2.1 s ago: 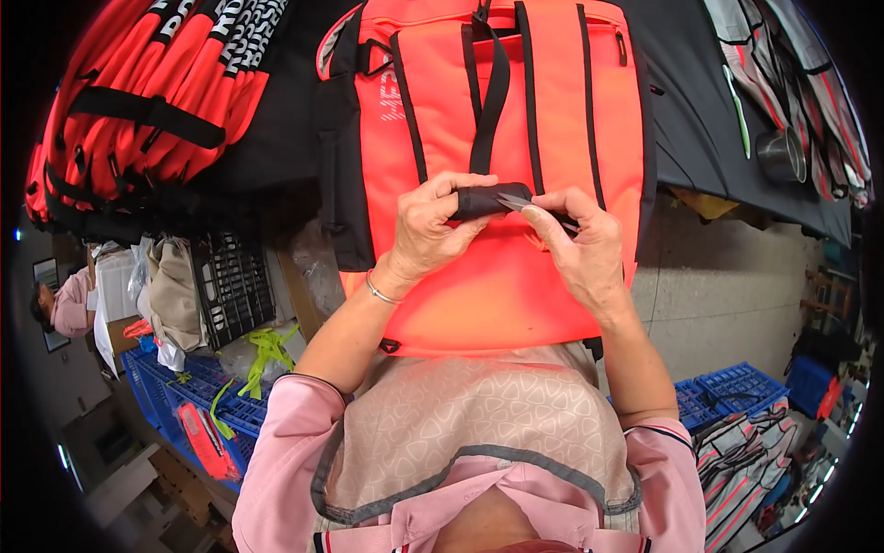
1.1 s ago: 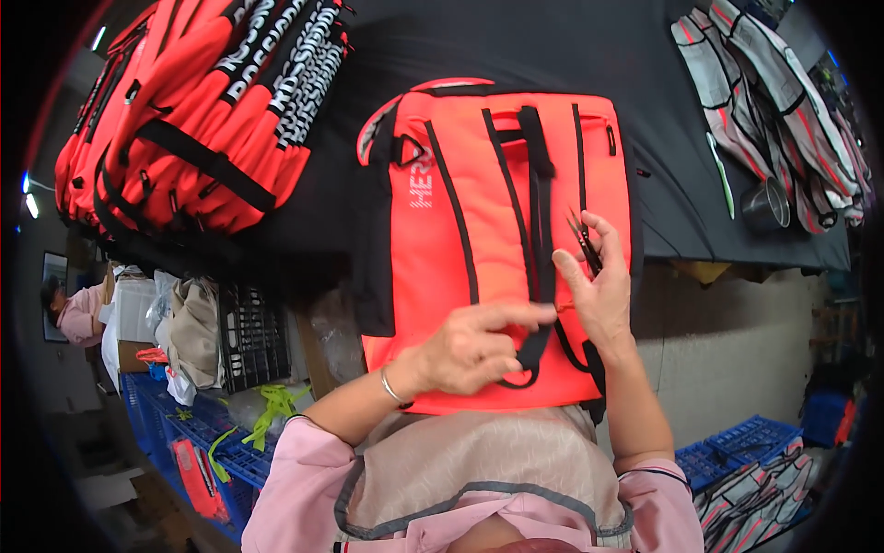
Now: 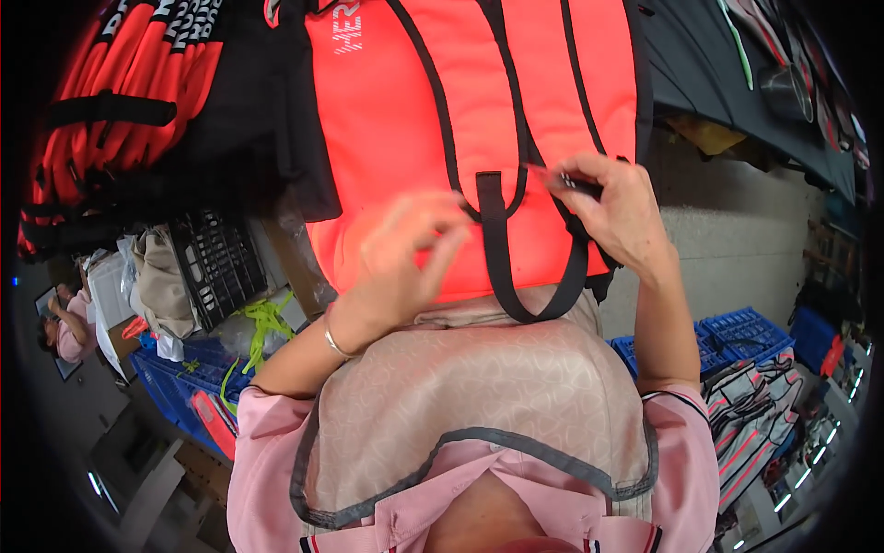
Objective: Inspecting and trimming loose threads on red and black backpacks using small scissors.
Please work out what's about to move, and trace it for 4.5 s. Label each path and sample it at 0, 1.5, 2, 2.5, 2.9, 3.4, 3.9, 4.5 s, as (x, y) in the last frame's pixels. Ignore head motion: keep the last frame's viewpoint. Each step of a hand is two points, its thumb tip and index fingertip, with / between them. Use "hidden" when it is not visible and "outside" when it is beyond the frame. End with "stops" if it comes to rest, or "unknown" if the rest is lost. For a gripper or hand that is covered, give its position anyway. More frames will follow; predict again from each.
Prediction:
red and black backpack: (477, 118) (474, 104) (476, 96) stops
small thread snips with orange cord: (569, 181) (573, 164) (544, 157) (530, 162) (545, 178) (531, 143) (518, 114) (573, 160)
left hand: (472, 254)/(464, 202) (443, 183)/(448, 184) (478, 193)/(477, 167) (474, 190)/(479, 169) (453, 157)/(469, 160) (467, 162)/(465, 165) (479, 195)/(457, 202) (480, 169)/(449, 198)
right hand: (555, 186)/(559, 174) (542, 171)/(560, 141) (529, 174)/(556, 148) (521, 179)/(543, 158) (512, 197)/(533, 163) (487, 230)/(516, 181) (482, 114)/(498, 104) (556, 156)/(554, 132)

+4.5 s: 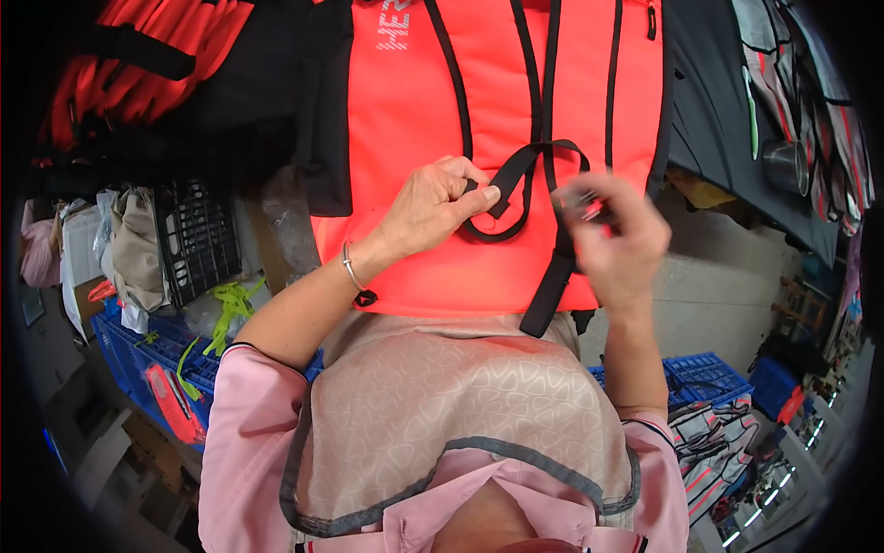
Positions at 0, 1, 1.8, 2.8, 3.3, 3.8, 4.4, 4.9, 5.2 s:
small thread snips with orange cord: (591, 207) (520, 223) (515, 220) (509, 222) (524, 252) (498, 231) (532, 221) (508, 221) (511, 234)
left hand: (496, 196)/(459, 218) (493, 188)/(474, 212) (496, 193)/(451, 218) (498, 202)/(455, 220) (497, 195)/(482, 199) (499, 186)/(493, 199) (498, 183)/(490, 190) (501, 197)/(475, 209) (498, 199)/(484, 198)
right hand: (574, 200)/(580, 179) (534, 237)/(540, 214) (538, 230)/(532, 210) (539, 232)/(538, 220) (526, 245)/(514, 215) (516, 230)/(505, 218) (538, 236)/(551, 209) (537, 233)/(526, 214) (530, 232)/(533, 227)

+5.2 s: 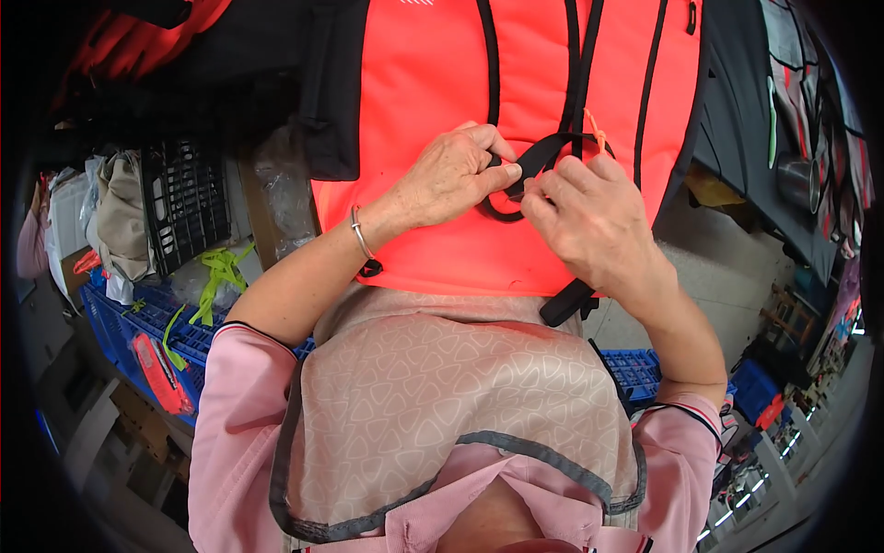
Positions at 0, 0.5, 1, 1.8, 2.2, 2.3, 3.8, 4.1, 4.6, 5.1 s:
red and black backpack: (525, 97) (523, 96) (523, 97) (524, 98) (523, 97) (525, 98) (524, 99) (527, 100) (553, 55) (516, 63)
small thread snips with orange cord: (527, 211) (528, 234) (544, 205) (525, 193) (521, 193) (522, 194) (618, 167) (684, 155) (720, 112) outside
left hand: (512, 173)/(496, 170) (514, 165)/(501, 165) (514, 165)/(504, 164) (513, 166)/(501, 164) (511, 167)/(469, 183) (515, 166)/(473, 182) (516, 169)/(493, 168) (502, 228)/(499, 201) (486, 91)/(440, 94) (544, 67)/outside
right hand: (547, 211)/(551, 206) (537, 221)/(525, 196) (550, 225)/(555, 197) (549, 202)/(548, 192) (552, 206)/(545, 190) (552, 205)/(549, 192) (601, 185)/(620, 154) (653, 141)/(667, 123) (702, 86)/(696, 98) outside

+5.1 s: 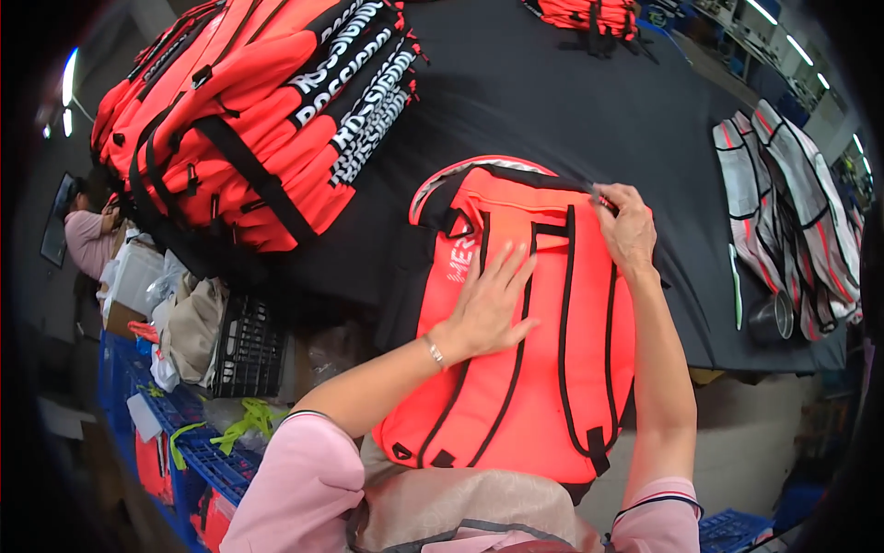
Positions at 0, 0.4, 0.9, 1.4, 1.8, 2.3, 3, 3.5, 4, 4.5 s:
small thread snips with orange cord: (605, 202) (593, 263) (603, 286) (696, 270) stops
white and green toothbrush: (736, 286) (736, 286) (736, 286) (733, 275) (743, 276) (780, 321) (780, 334) (763, 295) (599, 221) (618, 225)
left hand: (535, 315)/(533, 249) (508, 338)/(510, 276) (490, 326)/(498, 266) (483, 319)/(489, 263) (485, 318)/(495, 263) (484, 313)/(494, 260) (504, 322)/(507, 266) (582, 204)/(566, 154) (579, 331)/(581, 275) (582, 335)/(583, 277)
right hand: (597, 196)/(604, 190) (589, 266)/(588, 240) (606, 284)/(606, 265) (708, 273)/(720, 264) (735, 299)/(739, 295) (786, 327)/(787, 326) (780, 361)/(784, 355) (765, 329)/(767, 320) (629, 231)/(628, 225) (652, 231)/(654, 225)

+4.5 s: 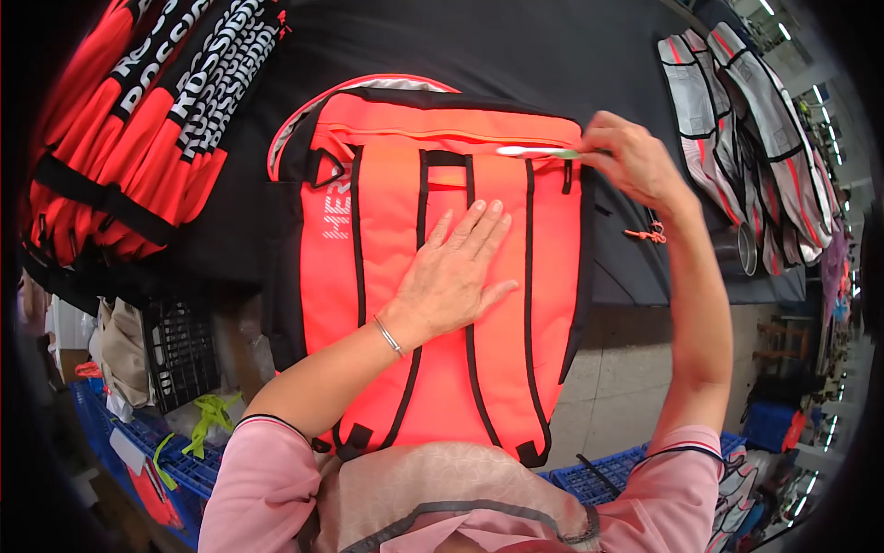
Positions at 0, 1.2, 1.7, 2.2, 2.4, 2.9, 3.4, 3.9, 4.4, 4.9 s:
white and green toothbrush: (546, 152) (469, 140) (424, 130) (374, 129) (441, 132) (376, 127) (367, 130) (562, 136) (582, 153) (642, 193)
left hand: (511, 285)/(505, 217) (422, 273)/(401, 207) (426, 278)/(403, 211) unknown
right hand: (591, 156)/(593, 149) (518, 139)/(517, 132) (480, 132)/(483, 126) (438, 129)/(447, 125) (507, 130)/(507, 124) (447, 124)/(452, 117) (439, 126)/(448, 122) (605, 138)/(606, 132) (622, 159)/(624, 155) (623, 205)/(611, 201)

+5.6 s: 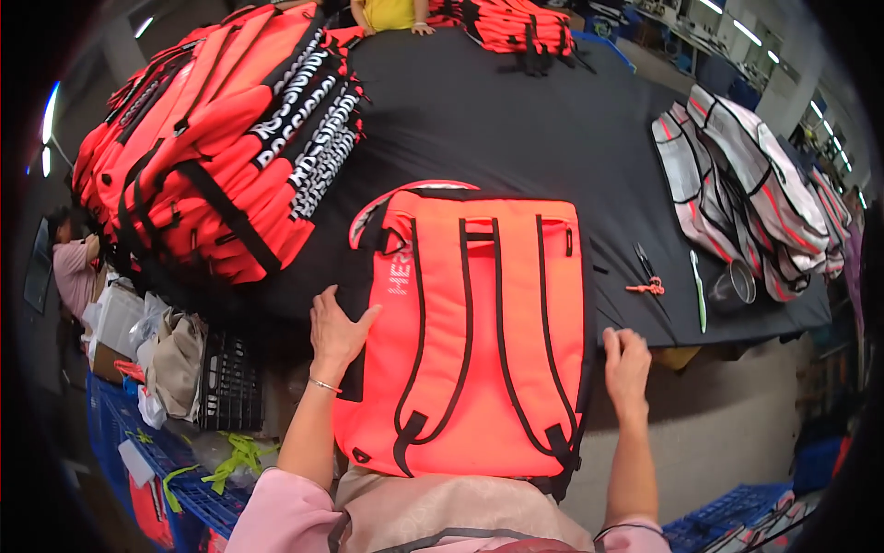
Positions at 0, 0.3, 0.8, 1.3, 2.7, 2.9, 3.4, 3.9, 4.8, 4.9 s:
red and black backpack: (470, 329) (467, 328) (581, 135) (493, 173) outside outside (202, 116) (195, 135) (158, 123) (164, 115)
stack of red Rossignol backpacks: (221, 152) (221, 152) (221, 152) (221, 152) (221, 152) (221, 152) (221, 152) (221, 152) (238, 206) (245, 201)
left hand: (376, 310)/(332, 286) (369, 305)/(340, 290) (312, 80)/(305, 74) (277, 91)/(289, 93) unknown
right hand: (610, 331)/(614, 338) (593, 332)/(604, 326) (791, 219)/(784, 208) (698, 160)/(689, 190) outside outside (253, 42)/(252, 48) (323, 19)/(322, 34) (333, 176)/(336, 201) (336, 178)/(337, 195)

